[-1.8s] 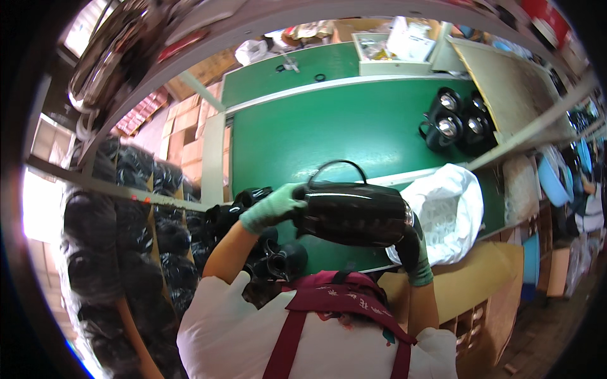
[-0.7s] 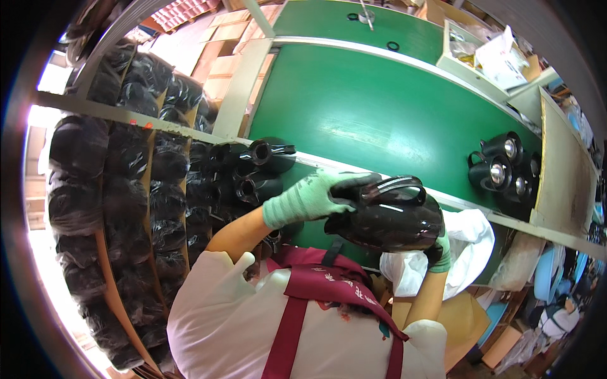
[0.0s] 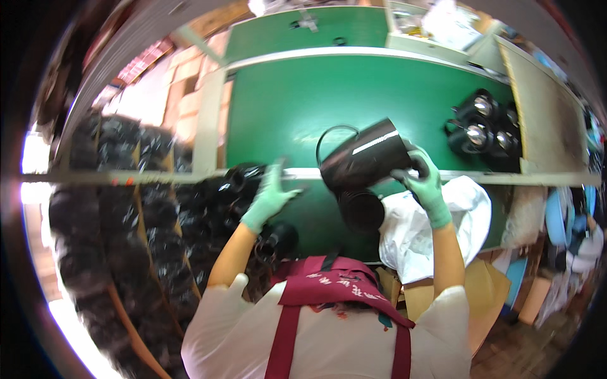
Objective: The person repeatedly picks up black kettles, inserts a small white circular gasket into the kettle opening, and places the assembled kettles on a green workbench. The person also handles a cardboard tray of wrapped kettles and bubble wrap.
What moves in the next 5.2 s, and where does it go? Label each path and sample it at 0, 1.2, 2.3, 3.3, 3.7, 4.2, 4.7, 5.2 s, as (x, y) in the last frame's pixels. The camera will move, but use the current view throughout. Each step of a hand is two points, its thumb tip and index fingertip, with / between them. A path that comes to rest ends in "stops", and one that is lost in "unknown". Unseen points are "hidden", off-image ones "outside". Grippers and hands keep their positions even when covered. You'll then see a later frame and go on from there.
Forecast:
black kettle: (365, 157) (456, 104) stops
black kettle: (246, 179) (246, 179) (246, 179) (246, 179) (246, 179) (316, 206) (303, 152) (376, 263)
silver glass liner: hidden hidden (444, 309) (443, 273) (436, 277) (431, 278) (417, 267) (433, 214)
white ring gasket: hidden hidden hidden hidden (429, 250) (440, 259) (417, 245) hidden
left hand: (299, 187)/(282, 158) (417, 242)/(429, 236) (430, 234)/(422, 226) (438, 241)/(445, 230) (417, 262)/(428, 243) (333, 188)/(340, 162) (274, 149)/(280, 148) (340, 256)/(366, 228)
right hand: (394, 177)/(402, 157) (437, 347)/(440, 348) (432, 305)/(448, 314) (440, 288)/(454, 279) (432, 286)/(448, 273) (439, 298)/(434, 270) (425, 284)/(422, 259) (400, 271)/(406, 247)

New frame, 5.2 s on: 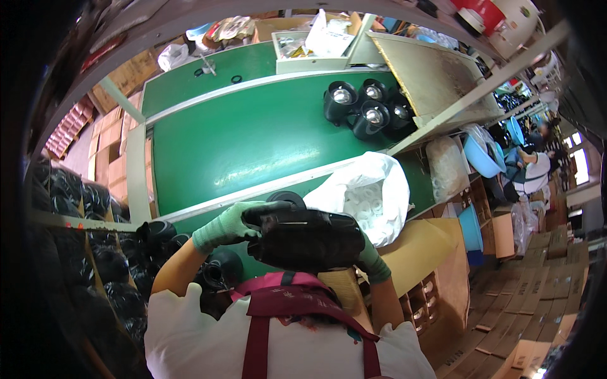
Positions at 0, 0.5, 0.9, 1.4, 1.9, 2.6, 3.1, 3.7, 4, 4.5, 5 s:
black kettle: (305, 237) (284, 190) (328, 129) (345, 123) stops
black kettle: (221, 269) (221, 269) (224, 265) (253, 241) (246, 234) stops
silver glass liner: (345, 189) (338, 147) (333, 120) (347, 119) stops
silver glass liner: hidden hidden hidden hidden (384, 353) (384, 351) (398, 311) (347, 251) (353, 255) (388, 217) (367, 222)
white ring gasket: hidden hidden hidden hidden hidden hidden (380, 233) (357, 213) (344, 202) (321, 183) (351, 204)
left hand: (269, 237)/(282, 206) (258, 194)/(255, 174) (223, 280)/(222, 260) (236, 242)/(232, 222) (343, 211)/(349, 203) (363, 217)/(361, 213) (375, 238)/(381, 225) (330, 252)/(344, 232) (332, 241)/(342, 232) (318, 192)/(319, 183) (339, 218)/(344, 202)
right hand: (335, 242)/(331, 221) (324, 209)/(327, 182) (329, 140)/(331, 125) (362, 163)/(369, 146) (404, 338)/(405, 336) (377, 349)/(392, 350) (401, 327)/(405, 318) (343, 262)/(351, 253) (354, 263)/(363, 249) (407, 227)/(387, 213) (374, 232)/(374, 222)

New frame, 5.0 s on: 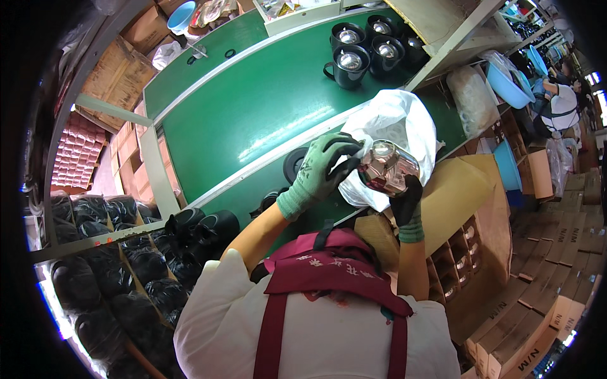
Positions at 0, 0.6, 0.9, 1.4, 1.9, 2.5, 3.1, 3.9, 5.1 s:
black kettle: (270, 202) (270, 202) (270, 202) (280, 204) (263, 197) (303, 181) (311, 53) (320, 52) (320, 52)
black kettle: (217, 227) (217, 227) (217, 227) hidden hidden hidden (218, 225) (272, 199) (274, 197)
silver glass liner: (387, 168) (383, 173) (374, 175) (400, 184) (370, 207) (333, 100) (311, 46) (319, 45) (319, 45)
white ring gasket: (364, 149) (380, 146) (371, 147) (388, 168) (341, 205) hidden hidden hidden hidden
left hand: (354, 167)/(356, 148) (365, 169)/(353, 111) (367, 179)/(370, 124) (270, 210)/(267, 187) (229, 188)/(236, 179) (259, 177)/(267, 157) (228, 235)/(206, 222) (271, 221)/(268, 202) (380, 168)/(384, 156)
right hand: (400, 178)/(399, 166) (363, 202)/(384, 169) (360, 202)/(372, 166) (382, 195)/(387, 174) (384, 206)/(377, 192) (341, 184)/(335, 147) (309, 70)/(306, 56) (511, 176)/(513, 170) (461, 269)/(475, 275)

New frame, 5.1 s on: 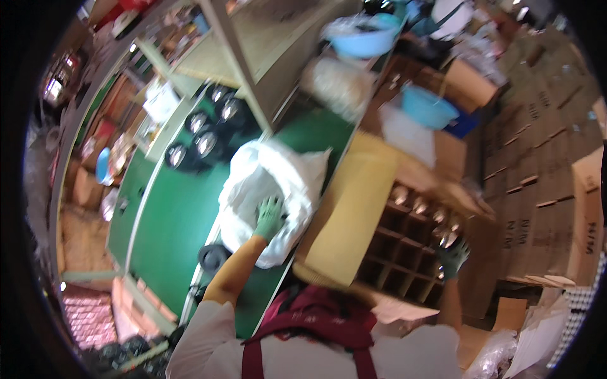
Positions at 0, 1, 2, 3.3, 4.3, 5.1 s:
black kettle: (202, 287) (202, 287) (196, 294) (176, 252) (199, 167) (199, 167)
silver glass liner: (448, 237) (273, 245) (253, 249) hidden (193, 164) (193, 164)
white ring gasket: hidden (224, 256) (238, 254) hidden hidden hidden
left hand: (285, 215)/(282, 202) (231, 276)/(217, 260) (174, 301)/(169, 285) (187, 302)/(169, 302) (240, 295)/(244, 283) (314, 297)/(324, 281)
right hand: (444, 241)/(464, 235) (301, 261)/(307, 223) (270, 266)/(262, 254) (186, 251)/(173, 234) (440, 214)/(446, 209) (442, 269)/(457, 261)

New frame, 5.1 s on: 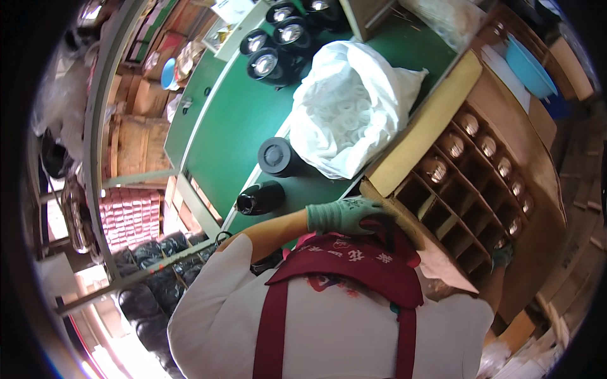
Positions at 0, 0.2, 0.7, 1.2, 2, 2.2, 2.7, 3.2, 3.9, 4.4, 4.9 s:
black kettle: (261, 198) (261, 198) (261, 198) (261, 198) (256, 203) (262, 205) (236, 204) (231, 189) (229, 95) (242, 76) (242, 76)
black kettle: (228, 251) (228, 251) (228, 251) (228, 251) (228, 251) (228, 251) hidden hidden (240, 248) (260, 200) (255, 204)
silver glass liner: (502, 245) (507, 247) (487, 228) (319, 195) (278, 178) (277, 179) (265, 176) (242, 125) (226, 86) (234, 73) (234, 73)
white ring gasket: hidden hidden hidden (281, 193) (276, 169) (272, 178) hidden hidden hidden hidden hidden
left hand: (375, 229)/(391, 212) (349, 148)/(351, 137) (355, 119)/(349, 107) (269, 193)/(275, 173) (256, 206)/(252, 190) (258, 204)/(253, 191) (222, 212)/(223, 193) (220, 209)/(215, 179) (243, 257)/(226, 256) (269, 222)/(256, 200) (316, 185)/(321, 167)
right hand: (495, 243)/(510, 241) (499, 247)/(520, 244) (482, 261)/(493, 249) (374, 215)/(389, 180) (290, 192)/(298, 166) (300, 198)/(301, 177) (273, 189)/(273, 167) (269, 185)/(255, 146) (242, 99)/(230, 90) (252, 95)/(235, 87) (531, 175)/(533, 173)

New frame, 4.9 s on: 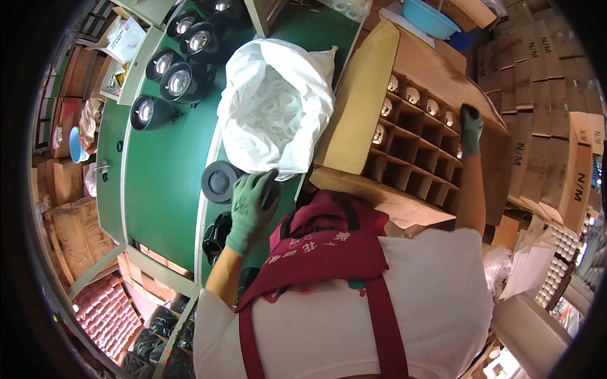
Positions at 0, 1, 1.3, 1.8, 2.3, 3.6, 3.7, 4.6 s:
black kettle: (218, 237) (218, 237) (218, 237) (218, 237) (218, 237) (238, 224) (233, 220) (176, 113)
silver glass liner: (377, 135) (383, 138) (412, 168) (282, 260) (245, 249) hidden hidden (158, 125)
white ring gasket: hidden hidden (320, 164) (274, 214) (262, 202) hidden hidden hidden
left hand: (276, 193)/(274, 173) (269, 118)/(270, 113) (304, 156)/(314, 137) (268, 218)/(261, 190) (209, 258)/(199, 226) (210, 256)/(194, 234) (206, 256)/(192, 234) (269, 289)/(238, 286)
right hand: (462, 108)/(463, 105) (386, 151)/(374, 118) (428, 178)/(430, 152) (355, 209)/(354, 174) (308, 210)/(302, 186) (260, 212)/(235, 192) (256, 207)/(230, 186) (186, 134)/(172, 126)

